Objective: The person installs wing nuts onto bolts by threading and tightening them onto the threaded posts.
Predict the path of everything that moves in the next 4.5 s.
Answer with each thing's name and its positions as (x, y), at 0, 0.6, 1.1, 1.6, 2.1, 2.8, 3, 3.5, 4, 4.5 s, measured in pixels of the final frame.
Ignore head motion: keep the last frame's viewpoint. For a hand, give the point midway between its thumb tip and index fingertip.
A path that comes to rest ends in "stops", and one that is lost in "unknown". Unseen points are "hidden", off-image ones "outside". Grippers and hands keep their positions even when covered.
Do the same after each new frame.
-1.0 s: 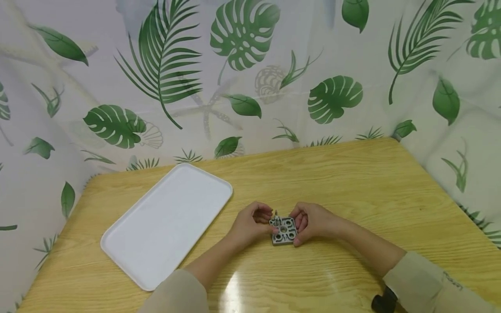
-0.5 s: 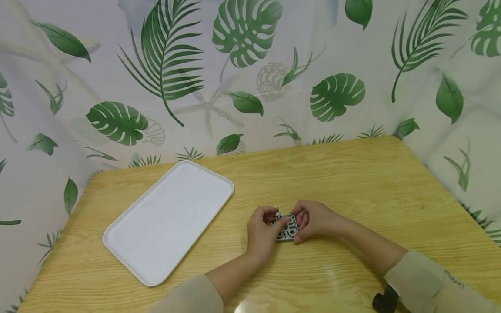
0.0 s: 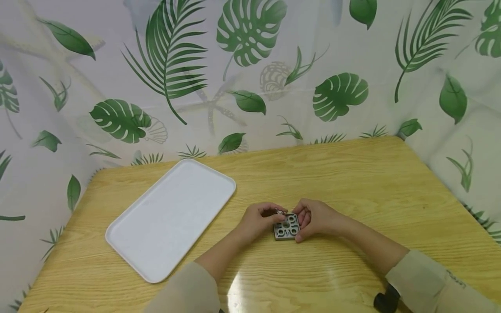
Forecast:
left hand: (291, 209) (287, 208) (276, 202) (287, 207) (288, 208) (279, 194) (280, 204) (288, 208) stops

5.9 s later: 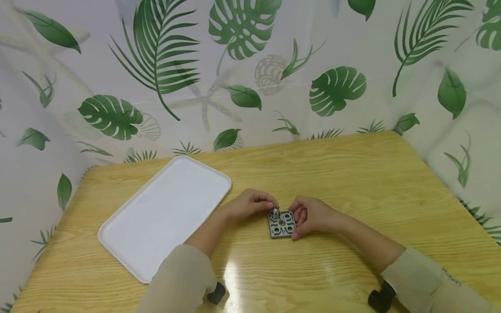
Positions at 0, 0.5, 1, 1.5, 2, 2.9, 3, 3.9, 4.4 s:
left hand: (282, 202) (284, 200) (273, 200) (280, 211) (283, 209) (283, 207) (282, 206) (286, 206) (275, 189)

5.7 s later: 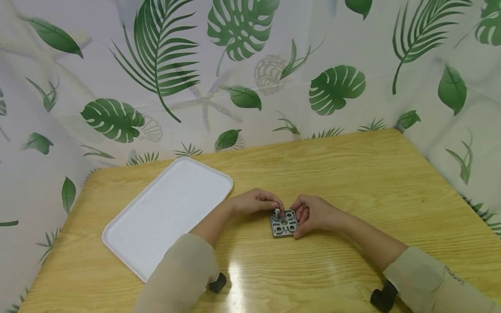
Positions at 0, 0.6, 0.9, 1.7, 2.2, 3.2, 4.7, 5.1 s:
left hand: (286, 203) (280, 190) (280, 199) (282, 203) (285, 204) (284, 208) (276, 201) (281, 210)

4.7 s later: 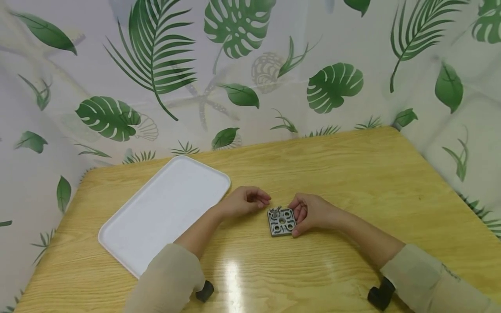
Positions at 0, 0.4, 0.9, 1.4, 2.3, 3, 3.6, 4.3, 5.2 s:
left hand: (274, 200) (279, 209) (280, 202) (285, 203) (281, 205) (283, 202) (277, 196) (282, 207) (279, 201)

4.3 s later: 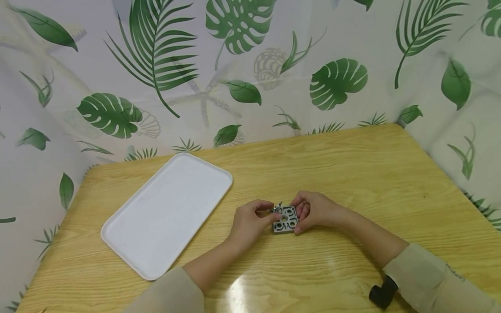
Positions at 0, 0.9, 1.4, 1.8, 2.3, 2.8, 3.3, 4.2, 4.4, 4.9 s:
left hand: (284, 205) (281, 199) (287, 198) (279, 195) (282, 203) (281, 199) (285, 195) (283, 197) (286, 197) (277, 201)

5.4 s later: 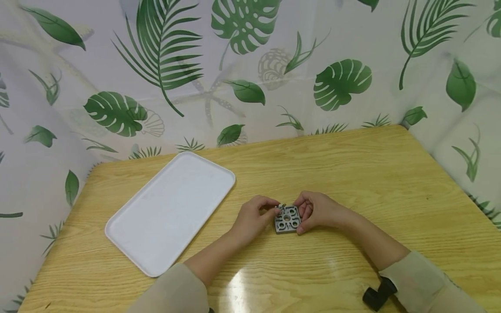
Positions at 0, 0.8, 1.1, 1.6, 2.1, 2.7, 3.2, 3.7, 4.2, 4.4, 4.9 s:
left hand: (285, 203) (284, 199) (286, 197) (285, 197) (283, 204) (289, 199) (279, 189) (284, 202) (289, 201) (289, 200) (274, 201)

